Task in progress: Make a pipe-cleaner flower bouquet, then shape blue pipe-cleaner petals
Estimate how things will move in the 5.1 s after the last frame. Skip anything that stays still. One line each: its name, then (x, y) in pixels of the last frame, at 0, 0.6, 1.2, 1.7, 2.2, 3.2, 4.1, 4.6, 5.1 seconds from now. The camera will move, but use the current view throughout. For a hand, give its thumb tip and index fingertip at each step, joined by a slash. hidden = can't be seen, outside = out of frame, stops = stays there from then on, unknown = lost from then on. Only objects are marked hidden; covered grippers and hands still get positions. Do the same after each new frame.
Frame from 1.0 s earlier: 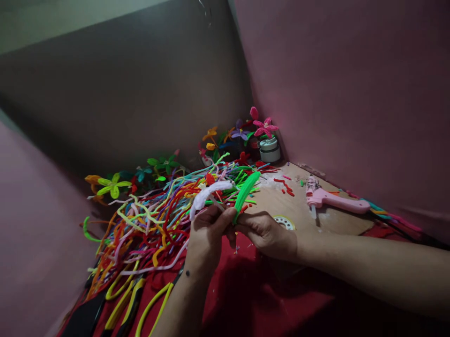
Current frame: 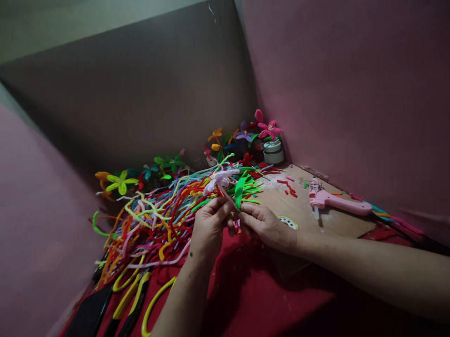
pale lilac pipe-cleaner flower with green leaf: (221, 179) (267, 132) (283, 118) (284, 121) (261, 166) (263, 173) stops
red open pipe-cleaner flower with green leaf: hidden hidden hidden (241, 137) (218, 156) (232, 168) (206, 196) (208, 197) (207, 200)
right hand: (237, 215)/(238, 226) (262, 171)/(257, 174) (276, 156)/(268, 158) (276, 158)/(269, 161) (257, 190)/(263, 197) (241, 202)/(242, 207) (239, 213)/(244, 226) (242, 210)/(242, 223) (237, 213)/(242, 223)

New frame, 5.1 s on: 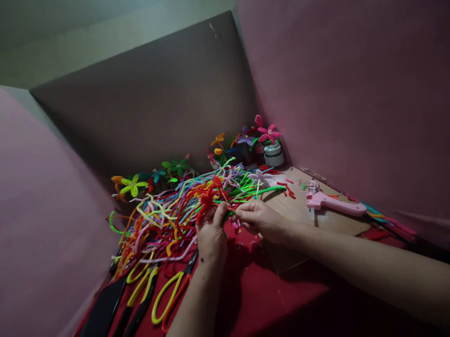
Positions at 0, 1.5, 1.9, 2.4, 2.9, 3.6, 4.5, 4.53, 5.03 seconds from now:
pale lilac pipe-cleaner flower with green leaf: (259, 176) hidden (233, 163) (236, 161) (232, 163) (232, 164) (241, 159) stops
red open pipe-cleaner flower with green leaf: (207, 201) (261, 139) (271, 141) (260, 160) (258, 165) (258, 162) (267, 156) (267, 156) (265, 160)
red pipe-cleaner bud with green leaf: (217, 181) (217, 181) (217, 181) hidden hidden hidden (218, 181) (218, 179) (235, 149)
left hand: (226, 203)/(230, 208) (262, 202)/(260, 210) (251, 195)/(248, 203) (253, 199)/(250, 205) (255, 199)/(252, 208) (255, 202)/(253, 209) (237, 205)/(233, 213) (237, 205)/(233, 213) (246, 196)/(246, 196)
right hand: (234, 213)/(239, 223) (266, 169)/(262, 171) (260, 175)/(257, 175) (250, 190)/(247, 195) (249, 191)/(243, 193) (248, 191)/(240, 195) (253, 183)/(257, 191) (253, 182)/(257, 191) (250, 186)/(248, 190)

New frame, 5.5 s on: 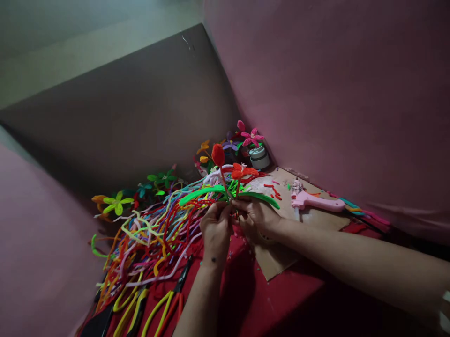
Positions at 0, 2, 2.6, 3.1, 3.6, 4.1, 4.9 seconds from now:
pale lilac pipe-cleaner flower with green leaf: (217, 173) (217, 170) (217, 170) (213, 172) (213, 173) (215, 171) (172, 174)
red open pipe-cleaner flower with green leaf: (243, 172) (249, 172) (249, 169) (246, 170) (248, 170) (247, 168) (202, 160)
red pipe-cleaner bud with green leaf: (218, 155) (231, 153) (229, 154) (225, 155) (227, 154) (228, 153) (173, 153)
left hand: (232, 206)/(232, 207) (238, 208)/(237, 214) (239, 208)/(242, 217) (236, 206)/(238, 213) (234, 212)/(238, 218) (237, 208)/(241, 218) (210, 202)/(213, 206)
right hand: (233, 199)/(228, 205) (236, 199)/(237, 206) (236, 196)/(236, 202) (231, 198)/(234, 214) (233, 201)/(236, 212) (232, 204)/(236, 214) (246, 222)/(241, 223)

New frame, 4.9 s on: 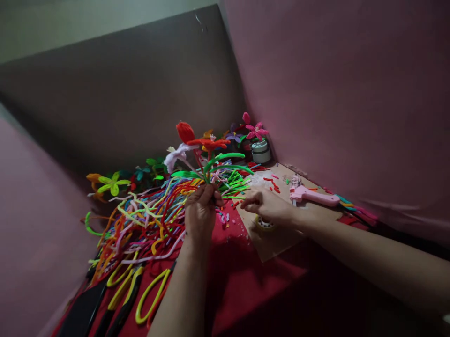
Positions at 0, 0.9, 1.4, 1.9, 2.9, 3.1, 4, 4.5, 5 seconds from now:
pale lilac pipe-cleaner flower with green leaf: (179, 154) (200, 172) (197, 173) (189, 175) (197, 166) (191, 165) (217, 164) (221, 164) (212, 166)
red open pipe-cleaner flower with green leaf: (210, 144) (222, 161) (221, 161) (211, 161) (226, 159) (221, 158) (241, 171) (243, 172) (245, 167)
red pipe-cleaner bud with green leaf: (185, 132) (204, 155) (203, 155) (195, 159) (204, 149) (197, 148) (230, 153) (234, 152) (224, 150)
yellowish tape roll with white core: (265, 221) (237, 215) (233, 210) (226, 215) (243, 202) (237, 203) hidden hidden (238, 219)
left hand: (215, 187)/(216, 191) (224, 198)/(226, 198) (224, 197)/(226, 200) (219, 195)/(220, 197) (224, 198)/(228, 198) (220, 196)/(225, 196) (234, 202)/(235, 202) (233, 203)/(235, 207) (233, 207)/(237, 212)
right hand: (246, 210)/(241, 210) (242, 214)/(234, 207) (236, 213)/(224, 204) (227, 215)/(216, 201) (234, 202)/(236, 206) (233, 203)/(234, 208) (228, 199)/(228, 204) (228, 199)/(230, 202) (229, 201)/(236, 214)

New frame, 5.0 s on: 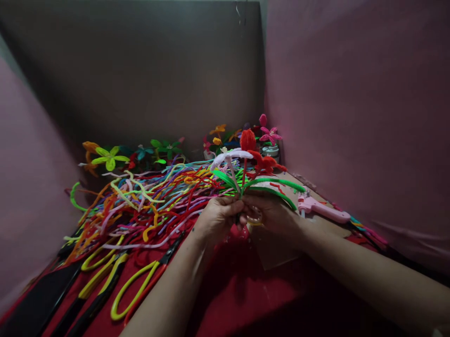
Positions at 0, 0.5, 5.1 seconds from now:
pale lilac pipe-cleaner flower with green leaf: (231, 156) (240, 153) (248, 157)
red open pipe-cleaner flower with green leaf: (266, 164) (275, 165) (277, 169)
red pipe-cleaner bud with green leaf: (247, 141) (259, 142) (272, 149)
left hand: (247, 203)/(249, 209) (249, 199)/(241, 197) (245, 205)/(248, 203)
right hand: (242, 196)/(247, 212) (243, 194)/(244, 199) (247, 195)/(245, 205)

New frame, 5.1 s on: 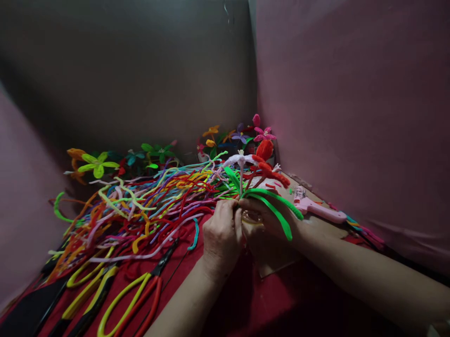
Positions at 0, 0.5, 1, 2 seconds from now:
pale lilac pipe-cleaner flower with green leaf: (240, 160) (233, 164) (230, 161) (233, 156)
right hand: (240, 200)/(238, 210) (240, 208)/(243, 210) (242, 202)/(235, 201) (243, 201)/(242, 198)

